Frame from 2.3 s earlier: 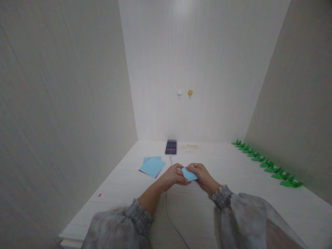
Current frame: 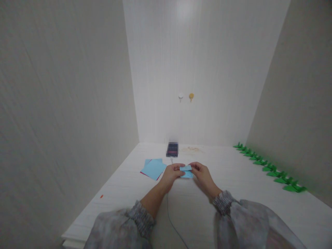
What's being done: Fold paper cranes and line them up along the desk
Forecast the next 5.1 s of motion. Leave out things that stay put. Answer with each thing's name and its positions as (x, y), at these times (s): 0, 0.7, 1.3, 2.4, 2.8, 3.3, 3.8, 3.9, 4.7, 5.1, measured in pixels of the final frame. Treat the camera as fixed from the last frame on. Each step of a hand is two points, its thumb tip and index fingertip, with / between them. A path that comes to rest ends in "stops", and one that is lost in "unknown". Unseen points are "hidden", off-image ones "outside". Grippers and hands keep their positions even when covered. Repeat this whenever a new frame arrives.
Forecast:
folded light blue origami paper: (186, 172) (185, 170) (186, 172) (180, 162) (182, 161) (186, 172) (186, 175) (185, 176) (186, 182) (187, 181)
left hand: (186, 174)/(185, 166) (186, 165)/(188, 166) (187, 167)/(188, 166) (183, 159)/(184, 163) (185, 160)/(188, 162) (187, 170)/(188, 173) (188, 176)/(188, 173) (188, 177)/(188, 173) (191, 180)/(187, 178) (192, 178)/(188, 176)
right hand: (189, 167)/(188, 167) (189, 166)/(189, 169) (190, 168)/(191, 169) (184, 168)/(181, 161) (183, 170)/(181, 161) (188, 167)/(185, 167) (186, 169)/(186, 172) stops

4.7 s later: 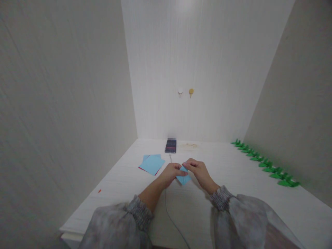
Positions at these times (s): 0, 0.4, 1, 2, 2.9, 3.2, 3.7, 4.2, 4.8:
folded light blue origami paper: (183, 176) (184, 176) (184, 175) (180, 167) (179, 165) (179, 165) (182, 169) (183, 167) (182, 166)
left hand: (188, 174)/(185, 173) (189, 173)/(186, 171) (188, 176)/(183, 174) (182, 163)/(179, 164) (182, 161)/(178, 164) (182, 163)/(179, 164) (184, 166)/(181, 163) (185, 166)/(179, 161) (183, 162)/(179, 158)
right hand: (185, 164)/(184, 169) (185, 163)/(184, 168) (191, 158)/(188, 162) (182, 166)/(181, 169) (179, 173)/(181, 177) (179, 171)/(181, 174) (184, 164)/(185, 164) (184, 163)/(186, 165) (185, 161)/(188, 158)

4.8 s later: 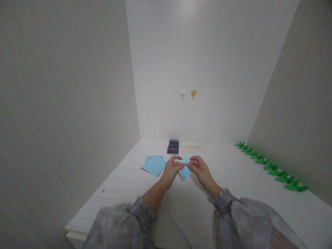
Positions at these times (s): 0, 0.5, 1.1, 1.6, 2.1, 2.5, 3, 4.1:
folded light blue origami paper: (185, 168) (185, 168) (188, 178) (185, 176) (188, 175) (189, 174) (189, 173) (184, 171)
left hand: (186, 164)/(182, 160) (184, 162)/(179, 159) (191, 176)/(183, 165) (188, 175)/(182, 165) (190, 177)/(182, 165) (188, 183)/(182, 167) (186, 182)/(182, 167) (185, 174)/(178, 163)
right hand: (187, 164)/(191, 160) (188, 164)/(192, 161) (189, 164)/(191, 171) (195, 159)/(193, 164) (188, 166)/(191, 171) (188, 166)/(192, 171) (191, 163)/(195, 169) (195, 162)/(197, 168)

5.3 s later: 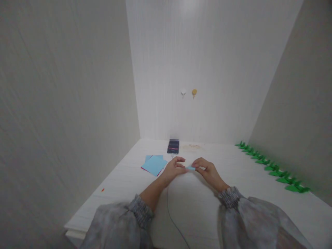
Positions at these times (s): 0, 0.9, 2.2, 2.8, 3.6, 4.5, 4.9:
folded light blue origami paper: (190, 169) (186, 168) (188, 164) (187, 163) stops
right hand: (193, 167)/(192, 169) (191, 175)/(188, 174) (190, 166)/(192, 168) stops

